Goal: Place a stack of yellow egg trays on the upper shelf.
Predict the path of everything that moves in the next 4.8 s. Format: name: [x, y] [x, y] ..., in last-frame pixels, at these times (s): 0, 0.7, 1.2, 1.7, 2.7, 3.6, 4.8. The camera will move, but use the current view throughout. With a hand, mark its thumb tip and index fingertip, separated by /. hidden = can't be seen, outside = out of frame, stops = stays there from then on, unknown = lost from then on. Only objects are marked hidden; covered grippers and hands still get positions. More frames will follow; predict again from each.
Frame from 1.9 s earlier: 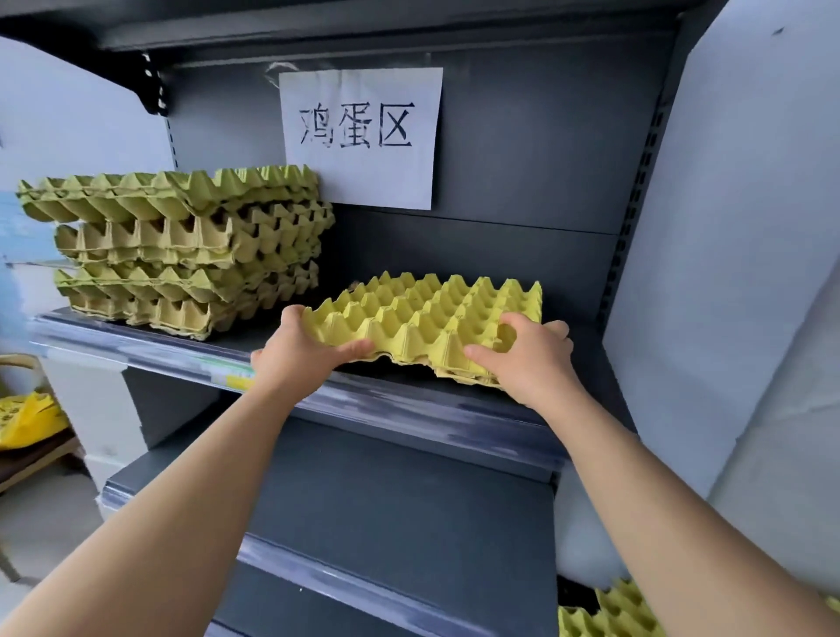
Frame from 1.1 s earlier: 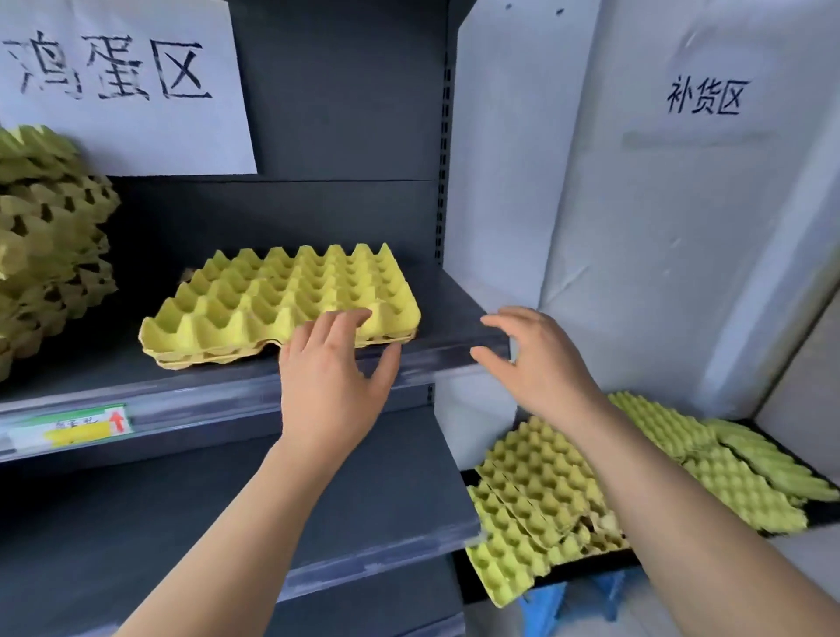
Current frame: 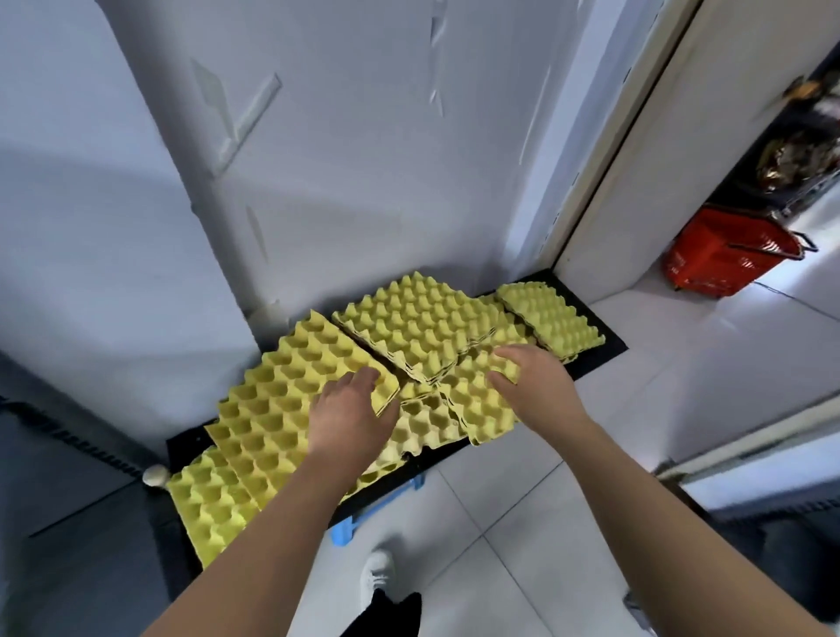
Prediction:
stack of yellow egg trays: [417, 322] [417, 322] [420, 319] [423, 308] [430, 259] [118, 199] hidden
left hand: [396, 393]/[376, 369] [440, 353]/[396, 337] [450, 352]/[389, 347] [439, 326]/[387, 318] [434, 281]/[371, 259] unknown
right hand: [487, 372]/[494, 352] [482, 311]/[488, 295] [479, 328]/[480, 300] [477, 300]/[479, 285] [506, 255]/[516, 228] [393, 205]/[392, 104] unknown

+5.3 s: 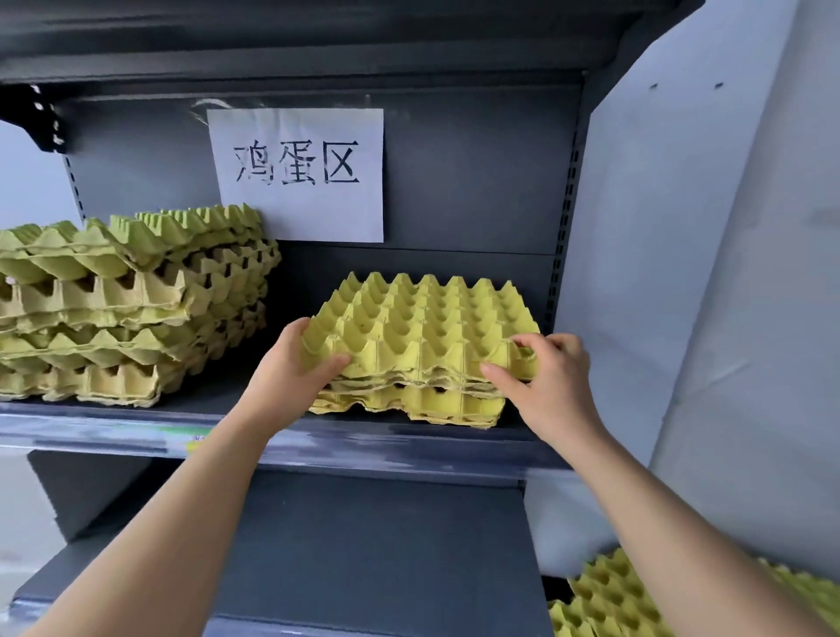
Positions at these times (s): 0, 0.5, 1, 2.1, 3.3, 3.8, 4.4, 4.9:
stack of yellow egg trays: [420, 331] [396, 371] stops
stack of yellow egg trays: [617, 591] [617, 591] [617, 591] [617, 591] [694, 578] [708, 567] [772, 521] [795, 413]
left hand: [351, 354]/[317, 318] [482, 420]/[471, 388] [726, 611]/[703, 555] outside outside/[640, 635] [709, 614]/[633, 571] [789, 601]/[708, 531] [835, 543]/[714, 444]
right hand: [482, 368]/[507, 338] [605, 434]/[625, 398] outside outside/[772, 611] [757, 594]/[777, 560] [781, 590]/[801, 557] outside outside

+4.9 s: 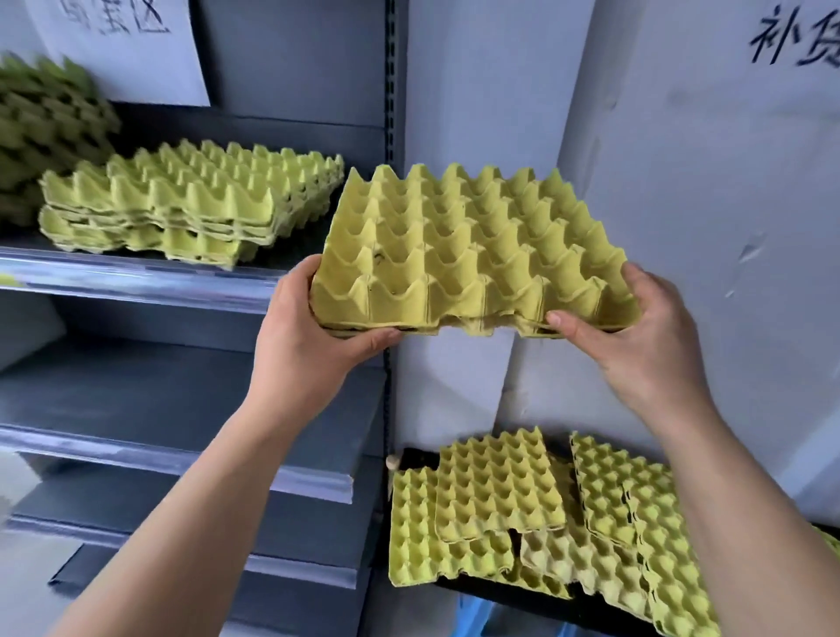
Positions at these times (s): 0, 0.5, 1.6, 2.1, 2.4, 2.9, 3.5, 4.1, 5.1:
stack of yellow egg trays: [466, 252] [212, 125] [155, 143] [178, 170] stops
stack of yellow egg trays: [496, 483] [496, 483] [496, 483] [496, 483] [496, 483] [496, 483] [496, 483] [498, 467] [550, 371]
left hand: [399, 334]/[332, 256] [101, 189]/[33, 116] [61, 173]/[39, 133] [79, 191]/[75, 154] [219, 324]/[245, 290] [446, 475]/[447, 442] [468, 505]/[460, 478] [473, 523]/[446, 507] [503, 421]/[472, 385]
right hand: [551, 314]/[623, 257] [266, 171]/[320, 130] [165, 153]/[238, 120] [195, 205]/[238, 174] [326, 330]/[361, 302] [537, 480]/[558, 457] [547, 497]/[560, 480] [534, 506]/[558, 476] [618, 420]/[647, 381]

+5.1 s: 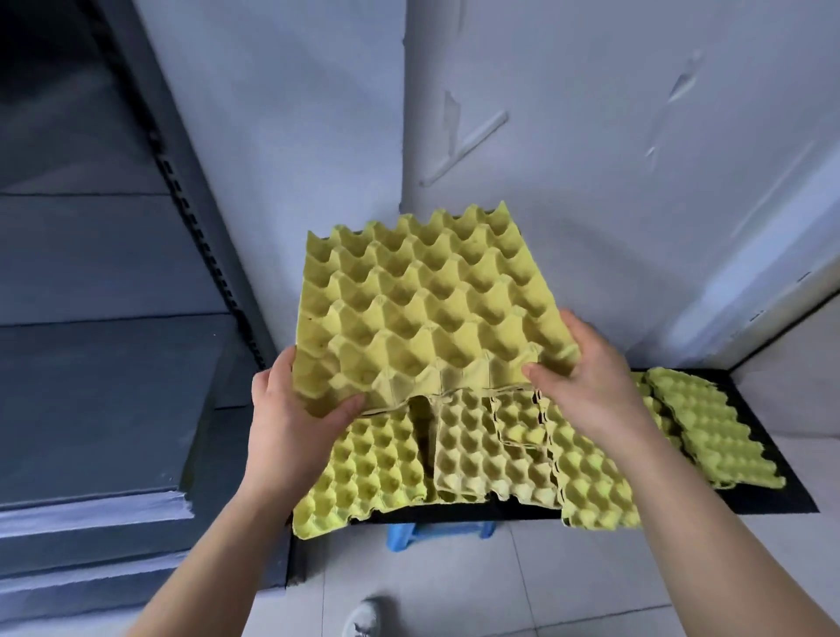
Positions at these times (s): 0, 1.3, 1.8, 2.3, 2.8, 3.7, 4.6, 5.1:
stack of yellow egg trays: [427, 309] hidden outside outside outside stops
stack of yellow egg trays: [597, 466] [597, 466] [597, 466] [597, 466] [597, 466] [597, 466] [597, 466] [606, 446]

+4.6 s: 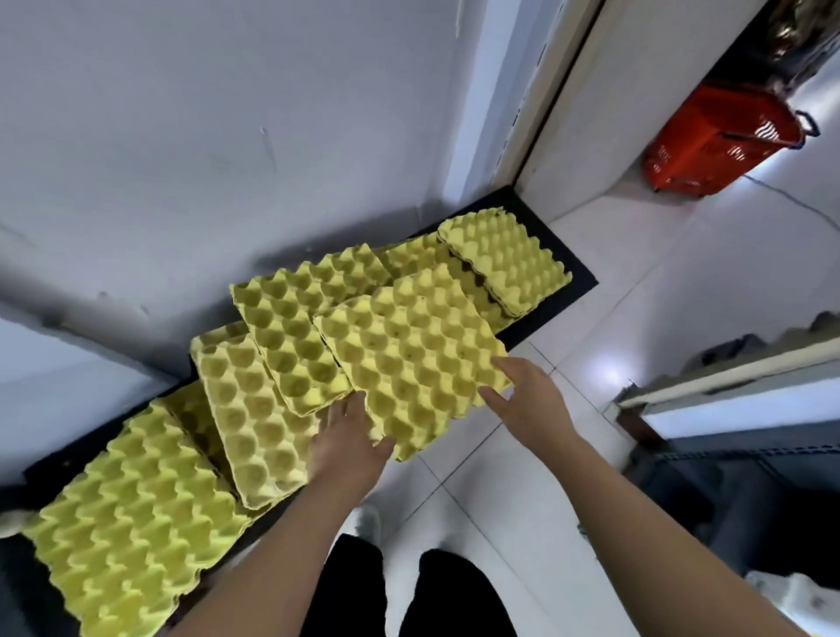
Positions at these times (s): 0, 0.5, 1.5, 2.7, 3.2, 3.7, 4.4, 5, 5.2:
stack of yellow egg trays: [413, 355] [414, 352] [349, 288] hidden hidden hidden hidden hidden hidden
left hand: [392, 431]/[361, 392] [430, 433]/[368, 392] [379, 405]/[255, 381] unknown
right hand: [482, 386]/[493, 355] [477, 381]/[482, 340] [456, 309]/[458, 250] unknown

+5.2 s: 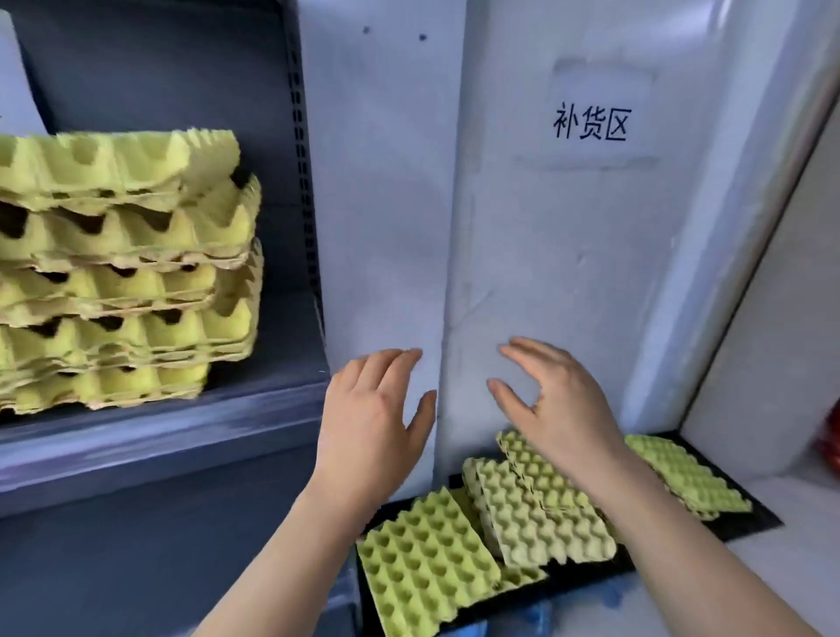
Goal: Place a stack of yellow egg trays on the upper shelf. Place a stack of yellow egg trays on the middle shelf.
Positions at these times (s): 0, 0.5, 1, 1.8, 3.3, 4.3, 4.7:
stack of yellow egg trays: [545, 475] [545, 475] [545, 475] [549, 484] [520, 433] [201, 632] outside
left hand: [428, 389]/[414, 356] [589, 474]/[569, 457] [580, 459]/[564, 440] [569, 499]/[525, 471] [584, 447]/[561, 438] outside outside
right hand: [490, 384]/[500, 352] [666, 460]/[662, 444] [650, 453]/[651, 443] [612, 486]/[617, 470] [613, 407]/[605, 380] [346, 581]/[342, 535] [167, 616]/[178, 587]

